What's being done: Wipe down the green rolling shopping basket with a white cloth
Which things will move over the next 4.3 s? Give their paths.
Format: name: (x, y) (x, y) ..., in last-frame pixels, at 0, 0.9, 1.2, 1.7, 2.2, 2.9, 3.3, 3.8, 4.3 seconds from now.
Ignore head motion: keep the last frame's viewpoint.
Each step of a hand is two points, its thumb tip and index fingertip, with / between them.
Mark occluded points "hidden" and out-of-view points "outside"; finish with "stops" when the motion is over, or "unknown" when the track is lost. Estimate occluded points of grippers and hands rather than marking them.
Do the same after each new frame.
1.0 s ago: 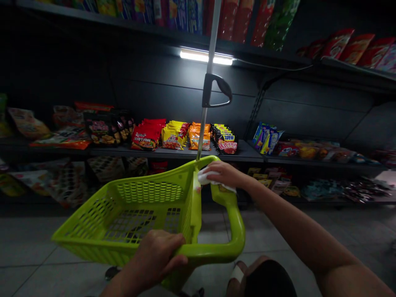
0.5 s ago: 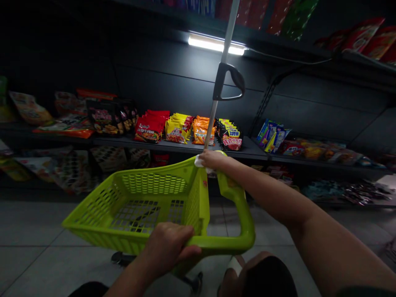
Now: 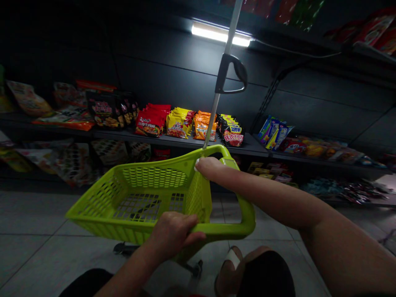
green rolling shopping basket: (166, 198) (168, 195) (174, 196) (183, 197) (181, 201) (180, 200) (180, 201) (190, 210) (188, 206)
white cloth: (197, 165) (267, 202) (233, 205) (214, 224) (198, 246) (205, 267) (209, 252) (226, 204) hidden
left hand: (205, 235)/(190, 230) (204, 221)/(190, 213) (204, 208)/(193, 209) (216, 208)/(205, 207) (215, 205)/(202, 205) (212, 205)/(200, 206) (212, 212)/(200, 214) (218, 239)/(204, 243) (208, 244)/(193, 243)
right hand: (204, 171)/(201, 173) (272, 189)/(257, 188) (243, 195)/(227, 185) (215, 225)/(223, 210) (198, 241)/(203, 226) (206, 257)/(202, 247) (210, 236)/(204, 230) (232, 211)/(223, 202) unknown

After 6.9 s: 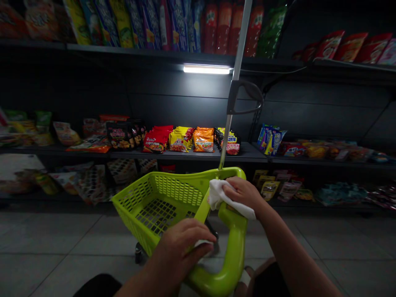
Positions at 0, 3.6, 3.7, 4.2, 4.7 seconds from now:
green rolling shopping basket: (183, 210) (176, 238) (176, 237) (197, 220) (207, 214)
white cloth: (223, 196) (225, 253) (224, 258) (190, 208) hidden
left hand: (208, 252)/(210, 254) (125, 259)/(136, 249) (129, 250)/(138, 243) (134, 189)/(144, 190) (161, 184)/(164, 187)
right hand: (223, 187)/(228, 195) (240, 250)/(223, 239) (236, 257)/(219, 243) (193, 217)/(186, 205) unknown

